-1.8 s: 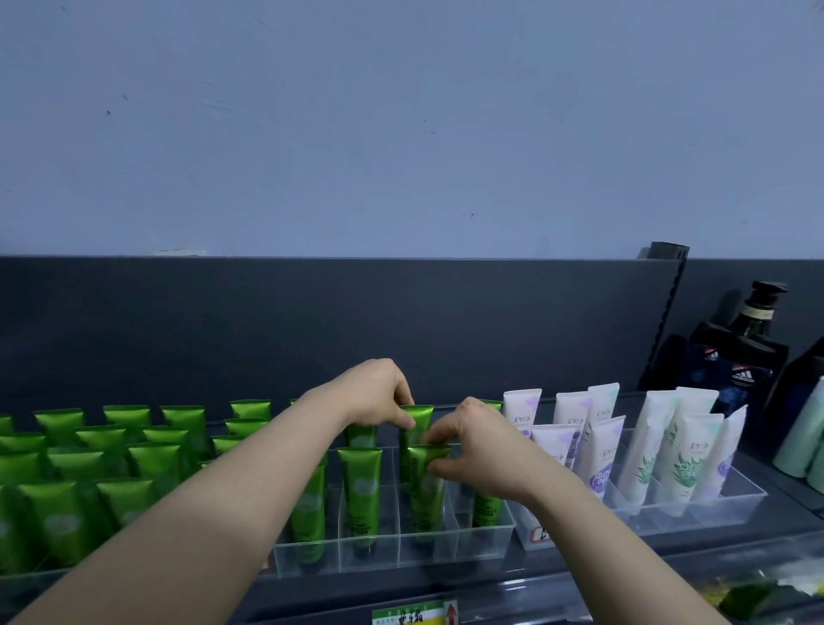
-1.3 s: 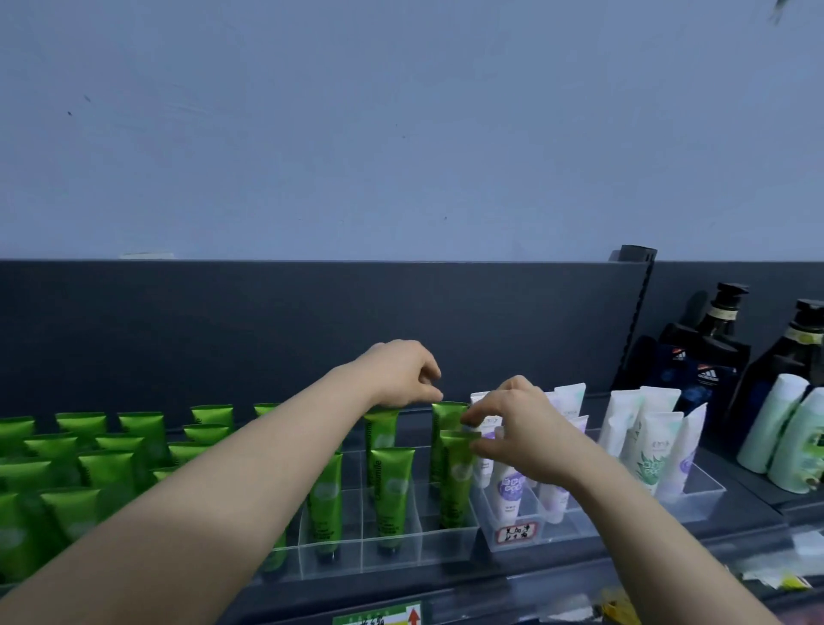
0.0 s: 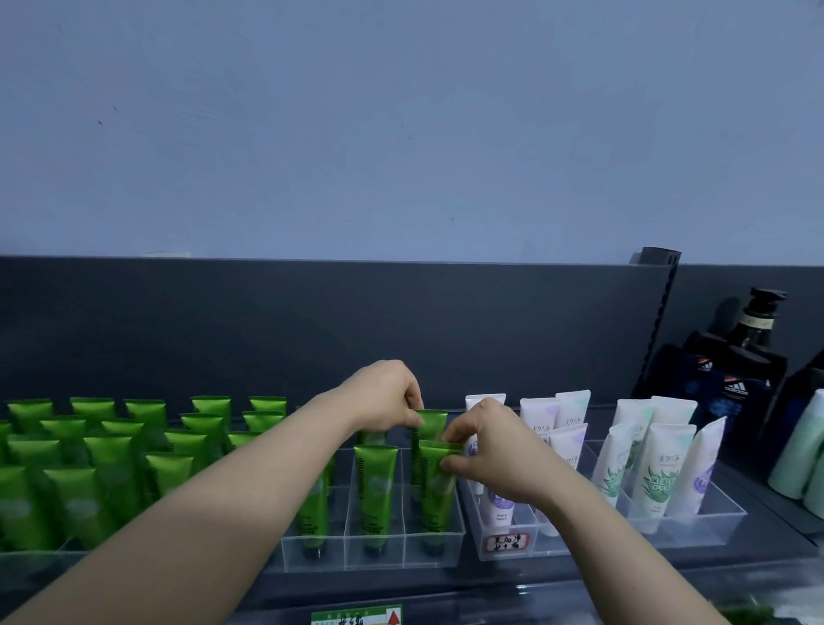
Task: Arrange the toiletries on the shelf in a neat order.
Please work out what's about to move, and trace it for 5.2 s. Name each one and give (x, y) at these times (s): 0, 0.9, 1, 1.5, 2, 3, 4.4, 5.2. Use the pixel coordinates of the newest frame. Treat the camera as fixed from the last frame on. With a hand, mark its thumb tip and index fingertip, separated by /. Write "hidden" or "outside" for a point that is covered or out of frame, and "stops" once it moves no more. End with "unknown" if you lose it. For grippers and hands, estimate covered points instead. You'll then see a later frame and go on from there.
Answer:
white tube with purple label: (500, 505) (500, 505) (500, 505) (500, 505) (500, 505) (505, 482) (514, 496) (514, 496)
white tube with purple label: (478, 410) (478, 410) (478, 410) (478, 410) (478, 410) (482, 431) (507, 409) (507, 409)
white tube with purple label: (565, 450) (565, 450) (565, 450) (565, 450) (565, 450) (565, 450) (561, 484) (562, 488)
left hand: (423, 421)/(421, 412) (424, 426)/(420, 418) (425, 425)/(418, 420) (424, 427)/(421, 416) (473, 388)/(465, 377) (475, 417)/(474, 409) (524, 411)/(520, 406) (564, 392)/(549, 384)
right hand: (437, 455)/(436, 443) (433, 455)/(431, 445) (432, 454)/(432, 449) (434, 456)/(430, 438) (512, 428)/(500, 407) (512, 446)/(502, 437) (560, 443)/(546, 422) (622, 430)/(603, 411)

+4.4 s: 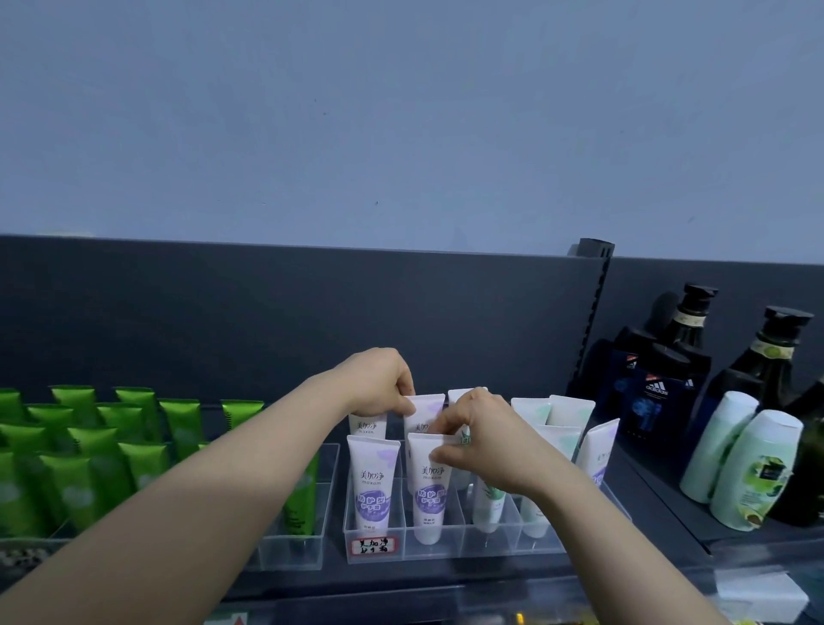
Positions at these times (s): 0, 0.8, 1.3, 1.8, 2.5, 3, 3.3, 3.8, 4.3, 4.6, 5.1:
white tube with green label: (488, 504) (488, 504) (498, 485) (490, 487) stops
white tube with green label: (460, 399) (460, 399) (472, 427) (471, 424) (472, 423) (474, 423) (474, 423) (474, 423) hidden hidden hidden
white tube with green label: (537, 509) (537, 509) (537, 509) (537, 509) (537, 509) (547, 480) (544, 486) stops
white tube with purple label: (596, 452) (596, 452) (596, 452) (596, 452) (596, 452) (596, 452) (596, 452) (596, 452) (599, 477) (604, 484) (605, 488)
left hand: (413, 407)/(411, 402) (452, 389)/(445, 379) (470, 401)/(470, 395) (473, 402)/(470, 399) (482, 401)/(471, 402) (525, 403)/(522, 402) (520, 402)/(517, 402) (546, 389)/(537, 393) (575, 406)/(569, 403) stops
right hand: (427, 444)/(421, 421) (497, 431)/(483, 411) (495, 437)/(487, 424) (490, 448)/(482, 429) (504, 445)/(498, 425) (568, 445)/(549, 437) (563, 453)/(553, 450) (598, 431)/(580, 410) (610, 442)/(606, 435) (613, 446)/(612, 438) (616, 455)/(609, 441)

